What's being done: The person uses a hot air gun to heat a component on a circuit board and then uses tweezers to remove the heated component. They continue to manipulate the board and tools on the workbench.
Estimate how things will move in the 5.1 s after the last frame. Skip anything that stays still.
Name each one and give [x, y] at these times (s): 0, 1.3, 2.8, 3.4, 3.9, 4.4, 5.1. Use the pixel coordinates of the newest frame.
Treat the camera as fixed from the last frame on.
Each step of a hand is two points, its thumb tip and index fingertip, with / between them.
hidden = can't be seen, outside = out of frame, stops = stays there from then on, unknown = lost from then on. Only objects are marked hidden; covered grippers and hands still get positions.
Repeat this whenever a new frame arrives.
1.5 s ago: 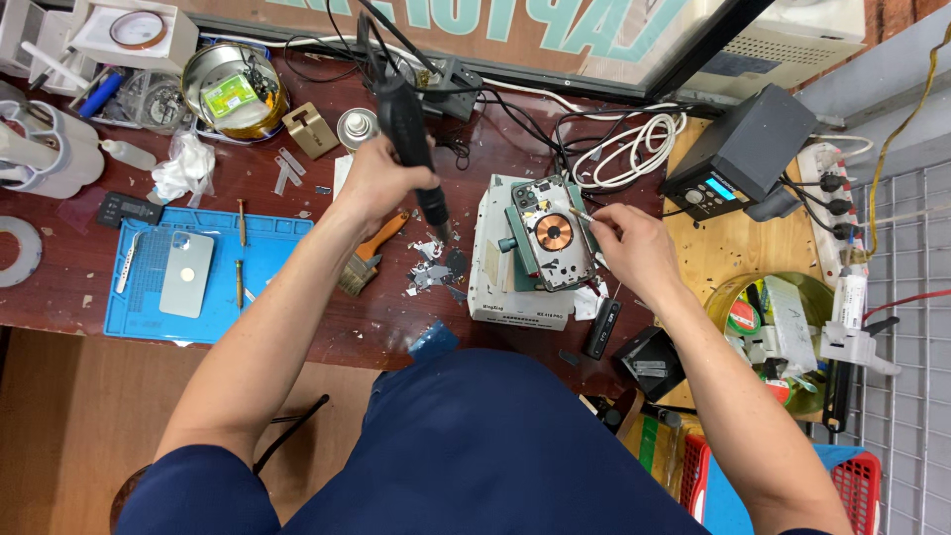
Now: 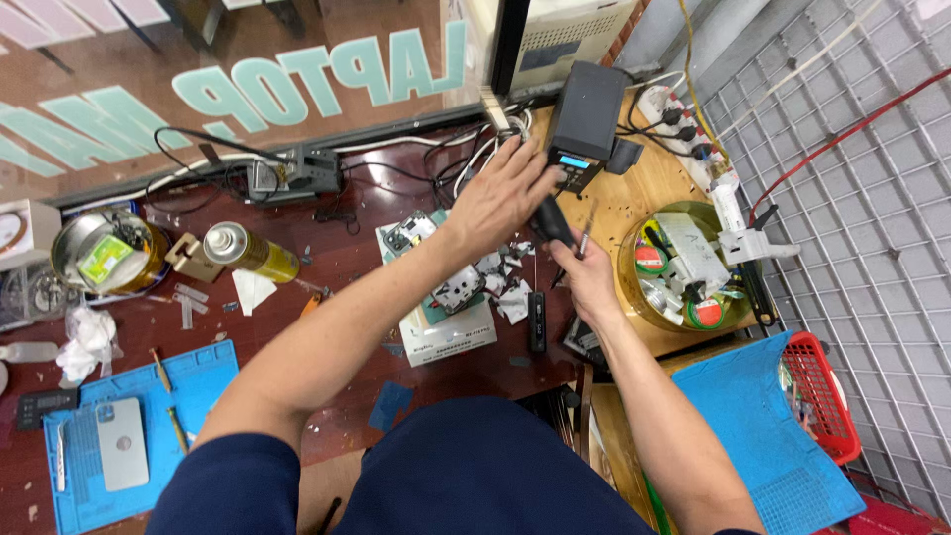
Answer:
black hot air gun: [547, 213] [622, 170] stops
metal craft knife: [585, 238] [508, 210] [507, 257] [511, 228] [367, 308] [305, 316] [298, 356]
left hand: [530, 197]/[551, 168] [372, 259]/[372, 243] [379, 249]/[401, 229] [384, 274]/[376, 244] [383, 332]/[382, 300] [304, 358]/[313, 359] [270, 328]/[274, 328]
right hand: [551, 244]/[552, 226] [496, 217]/[502, 217] [499, 274]/[498, 271] [512, 246]/[506, 237] [362, 319]/[360, 317] [297, 327]/[303, 334] [301, 356]/[304, 358]

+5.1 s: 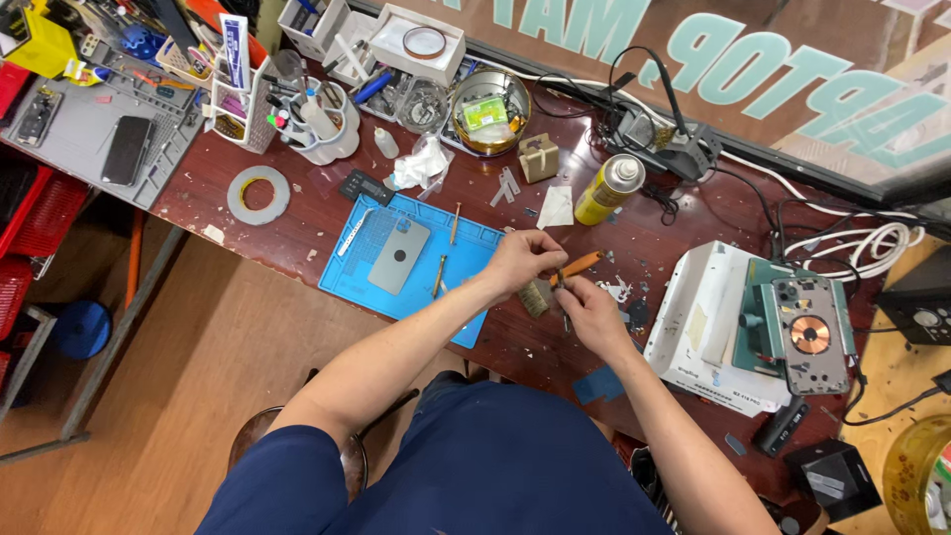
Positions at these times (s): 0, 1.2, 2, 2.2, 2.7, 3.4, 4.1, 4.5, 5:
dark pen-shaped glass breaker tool: hidden hidden hidden hidden hidden [299, 147] [504, 218] [711, 314] [866, 355]
left hand: [567, 256]/[564, 257] [566, 276]/[568, 265] [512, 266]/[514, 259] [477, 248]/[473, 249] [284, 116]/[285, 109] [307, 146]/[297, 139] [505, 220]/[509, 200] [644, 289]/[649, 259] [733, 299]/[741, 264]
right hand: [560, 293]/[556, 295] [557, 301]/[561, 295] [554, 271]/[558, 265] [487, 240]/[482, 229] [442, 225]/[444, 218] [430, 220]/[431, 217] [492, 227]/[507, 195] [703, 306]/[732, 280] [857, 350]/[871, 341]

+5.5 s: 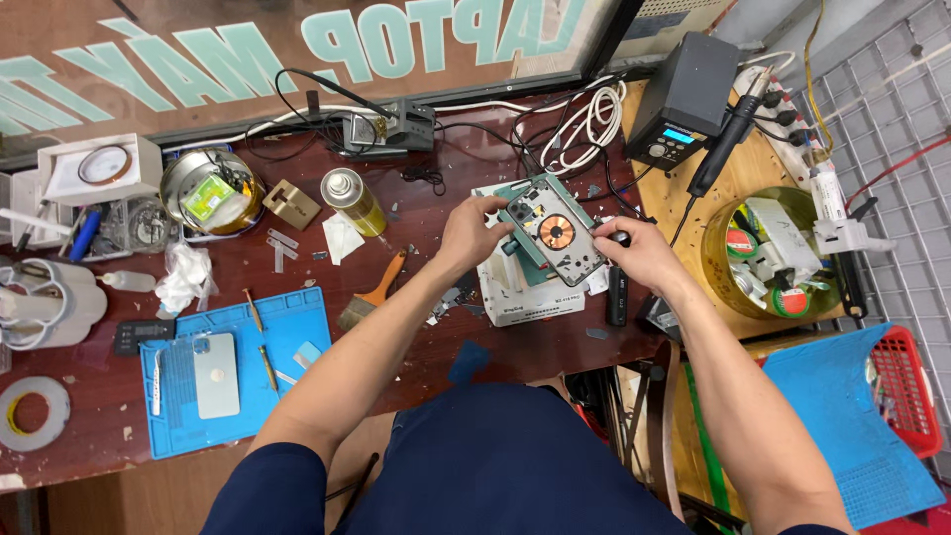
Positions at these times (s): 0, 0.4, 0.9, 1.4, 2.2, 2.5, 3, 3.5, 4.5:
dark pen-shaped glass breaker tool: [612, 235] [638, 201] [549, 192] [538, 200] [540, 198] [530, 204] [548, 180] [530, 194] [533, 180]
right hand: [596, 240]/[594, 235] [620, 192]/[623, 195] [536, 189]/[545, 180] [528, 201]/[536, 190] [532, 209]/[536, 190] [528, 211]/[537, 196] [543, 185]/[546, 173] [528, 198]/[528, 185] [530, 189]/[530, 175]

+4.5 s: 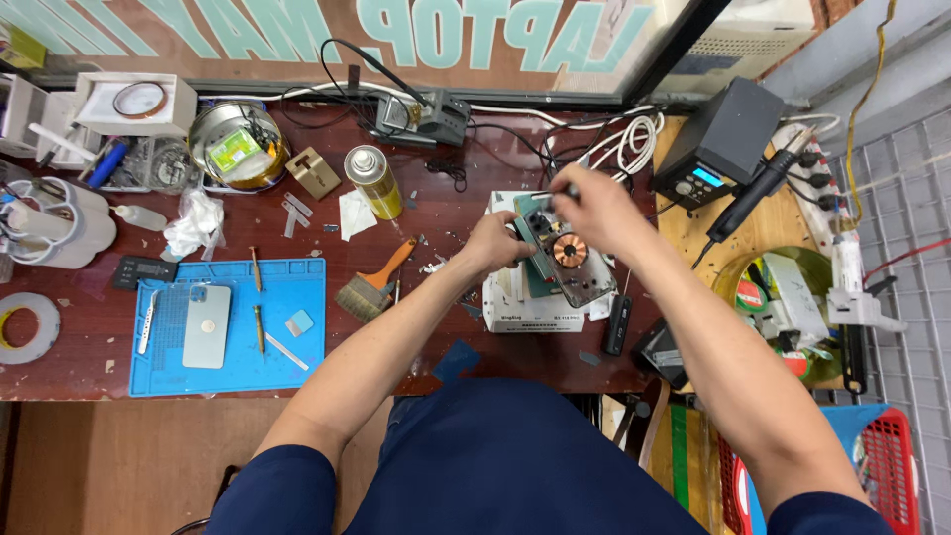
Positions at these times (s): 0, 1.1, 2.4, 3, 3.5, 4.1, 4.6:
dark pen-shaped glass breaker tool: [556, 193] [537, 204] [547, 219] [582, 195] [553, 214] [538, 223] [593, 186]
left hand: [532, 250]/[525, 224] [533, 254]/[529, 210] [535, 254]/[520, 202] stops
right hand: [550, 202]/[553, 188] [536, 201]/[533, 192] [547, 220]/[547, 211] [574, 198]/[576, 186] [547, 217]/[545, 203] [537, 228]/[537, 219] [584, 186]/[584, 173]

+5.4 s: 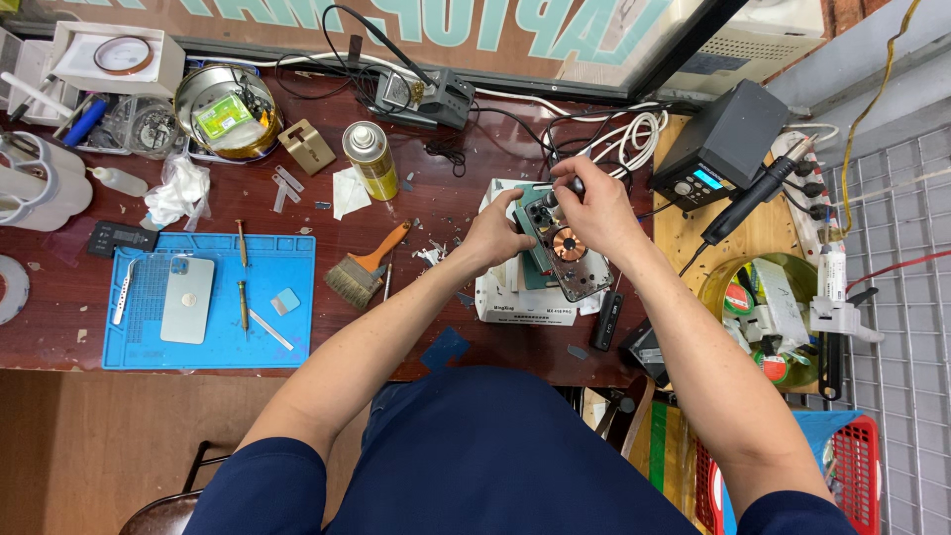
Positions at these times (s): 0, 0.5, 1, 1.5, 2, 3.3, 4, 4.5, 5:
metal craft knife: [386, 282] [386, 282] [386, 282] [386, 282] [386, 282] [340, 270] [362, 245] [417, 243] [404, 227]
dark pen-shaped glass breaker tool: [566, 189] [520, 221] [359, 272] [260, 244] [299, 236] stops
curved silver tweezers: [122, 293] [122, 293] [122, 293] [122, 293] [122, 293] [137, 274] [343, 256] [393, 244] [440, 241]
left hand: [532, 246]/[519, 193] [496, 217]/[514, 221] [372, 261]/[372, 253] [278, 245]/[270, 233] [331, 265]/[329, 259] [160, 269]/[140, 270] [368, 225]/[378, 230] [426, 237]/[428, 236] [403, 242]/[395, 219]
right hand: [558, 188]/[556, 173] [520, 225]/[526, 212] [467, 272]/[462, 260] [415, 291]/[416, 285] [444, 313]/[450, 308] [360, 299]/[367, 299] [377, 273]/[378, 274] [417, 258]/[425, 248] [451, 243]/[440, 233]

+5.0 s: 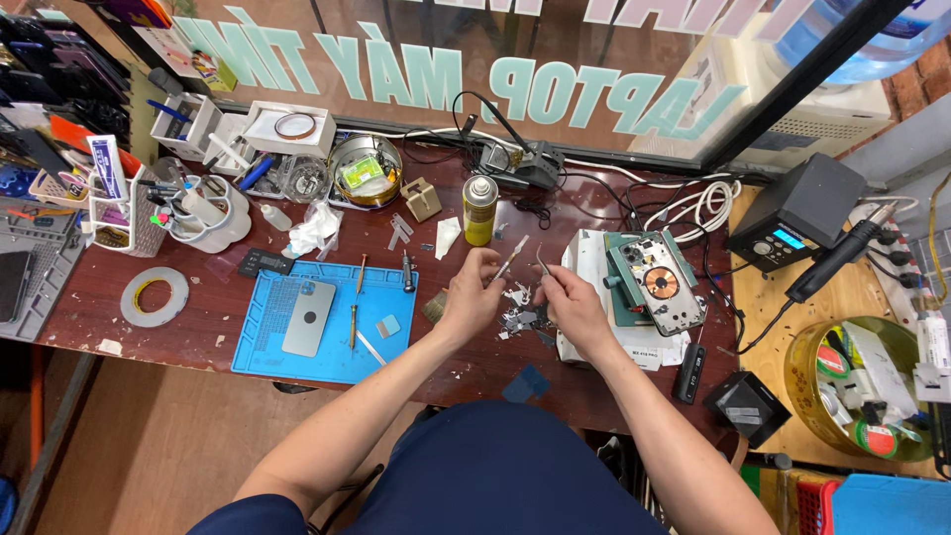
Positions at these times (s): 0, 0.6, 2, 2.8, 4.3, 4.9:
metal craft knife: [508, 262] [516, 271] [512, 272] [528, 273] [516, 280] [504, 279]
left hand: [500, 278]/[494, 258] [513, 283]/[508, 276] [512, 285]/[501, 281] [521, 287]/[514, 282] [517, 284]/[508, 281] [505, 278]/[501, 286]

